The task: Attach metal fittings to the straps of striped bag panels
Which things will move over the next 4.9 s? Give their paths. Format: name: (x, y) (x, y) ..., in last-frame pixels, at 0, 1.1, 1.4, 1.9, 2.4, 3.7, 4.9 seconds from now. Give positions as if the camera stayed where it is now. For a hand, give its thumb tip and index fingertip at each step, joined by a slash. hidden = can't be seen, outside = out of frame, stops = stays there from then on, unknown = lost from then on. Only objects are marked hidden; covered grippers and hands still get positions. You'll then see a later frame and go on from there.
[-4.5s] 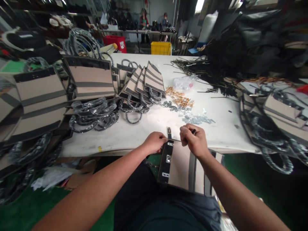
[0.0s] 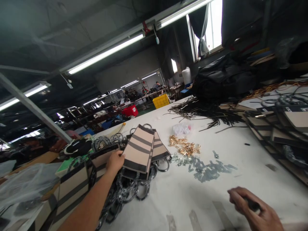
striped bag panel with black front and handles: (139, 151) outside outside outside outside outside outside
small metal hand tool with dark handle: (251, 204) outside outside outside outside hidden hidden
left hand: (125, 155)/(125, 153) outside outside outside outside/(188, 221) outside/(189, 228) outside/(187, 218)

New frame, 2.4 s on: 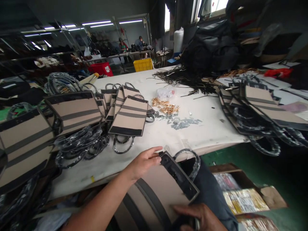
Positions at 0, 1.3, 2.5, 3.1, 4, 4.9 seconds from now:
striped bag panel with black front and handles: (149, 199) (145, 183) (146, 174) (144, 172) (143, 185) (144, 184)
narrow silver backing plate: hidden hidden hidden (200, 120) (161, 149) (161, 148)
left hand: (162, 160)/(163, 148) (164, 168)/(162, 154) (163, 163)/(161, 149) (163, 163)/(161, 149) (165, 167)/(160, 150) (162, 156)/(163, 151)
right hand: outside/(178, 210) (170, 156)/(167, 150) (169, 158)/(165, 149) (200, 120)/(201, 120) (164, 150)/(162, 151) (165, 149)/(165, 148)

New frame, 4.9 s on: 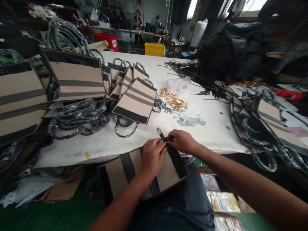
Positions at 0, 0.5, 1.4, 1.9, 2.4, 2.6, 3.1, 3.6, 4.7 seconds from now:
left hand: (165, 148)/(167, 143) (169, 152)/(168, 143) (171, 155)/(169, 144) stops
right hand: (169, 142)/(168, 141) (178, 159)/(179, 156) (179, 158)/(177, 155) (176, 159)/(177, 156) (178, 160)/(177, 159) stops

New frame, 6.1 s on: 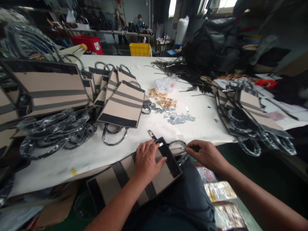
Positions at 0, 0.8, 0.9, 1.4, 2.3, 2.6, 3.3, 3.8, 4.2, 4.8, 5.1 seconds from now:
striped bag panel with black front and handles: (136, 178) (142, 160) (142, 163) (135, 181) (136, 180) (135, 179) (136, 177) (136, 184) (137, 183) stops
small metal hand tool with dark handle: (195, 148) (186, 149) (184, 149) (178, 149) (178, 143) (178, 141) (163, 138) (160, 142) (155, 152) (154, 146) (156, 144)
square silver backing plate: hidden (186, 111) (186, 111) (171, 158) (166, 161) (166, 161) (166, 158) (166, 163) (165, 162) stops
right hand: (185, 149)/(184, 151) (186, 112)/(186, 111) (187, 110)/(187, 110) (174, 155)/(172, 154) (168, 158)/(165, 157) (168, 139)/(170, 142) (158, 132)/(162, 141) (156, 131)/(161, 143) (147, 149)/(153, 158) (154, 140)/(159, 151) (157, 137)/(161, 148)

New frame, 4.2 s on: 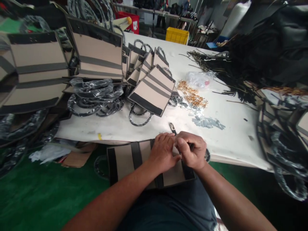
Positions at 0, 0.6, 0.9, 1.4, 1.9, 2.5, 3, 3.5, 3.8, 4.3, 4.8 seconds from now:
striped bag panel with black front and handles: (150, 164) (150, 164) (150, 163) (151, 164) (153, 162) (153, 161) (154, 159) (155, 160) (154, 160) (152, 162) (151, 161)
small metal hand tool with dark handle: (185, 144) (186, 137) (188, 137) (193, 134) (198, 147) (198, 147) (200, 148) (201, 147) (200, 151) (197, 150) (202, 153)
left hand: (180, 152)/(179, 140) (181, 155)/(178, 138) (181, 155)/(178, 138) (179, 148)/(178, 136) (182, 144)/(179, 134) (187, 186)/(189, 160) (186, 182)/(189, 158) (183, 182)/(190, 158) (183, 182)/(189, 159) (184, 183)/(189, 160) (185, 185)/(188, 159)
right hand: (178, 138)/(180, 149) (190, 131)/(190, 145) (193, 129)/(192, 142) (191, 126)/(191, 139) (207, 132)/(204, 143) (204, 129)/(203, 140) (205, 129)/(203, 140) (218, 130)/(214, 138) (217, 133)/(211, 142) (194, 138)/(193, 152) (218, 141)/(211, 154)

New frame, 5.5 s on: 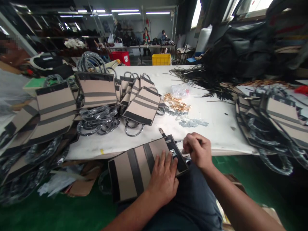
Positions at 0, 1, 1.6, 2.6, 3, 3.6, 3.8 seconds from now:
striped bag panel with black front and handles: (147, 167) (138, 169) (150, 157) (99, 202) hidden (180, 171) (187, 161)
small metal hand tool with dark handle: (189, 145) hidden hidden (137, 224) outside (178, 140) (177, 135)
square silver backing plate: (173, 153) hidden hidden hidden (172, 169) (161, 162) (163, 156)
left hand: (177, 177)/(178, 157) (100, 158)/(110, 140) (119, 145)/(130, 132) unknown
right hand: (187, 134)/(189, 147) (186, 131)/(175, 123) (195, 122)/(183, 127) unknown

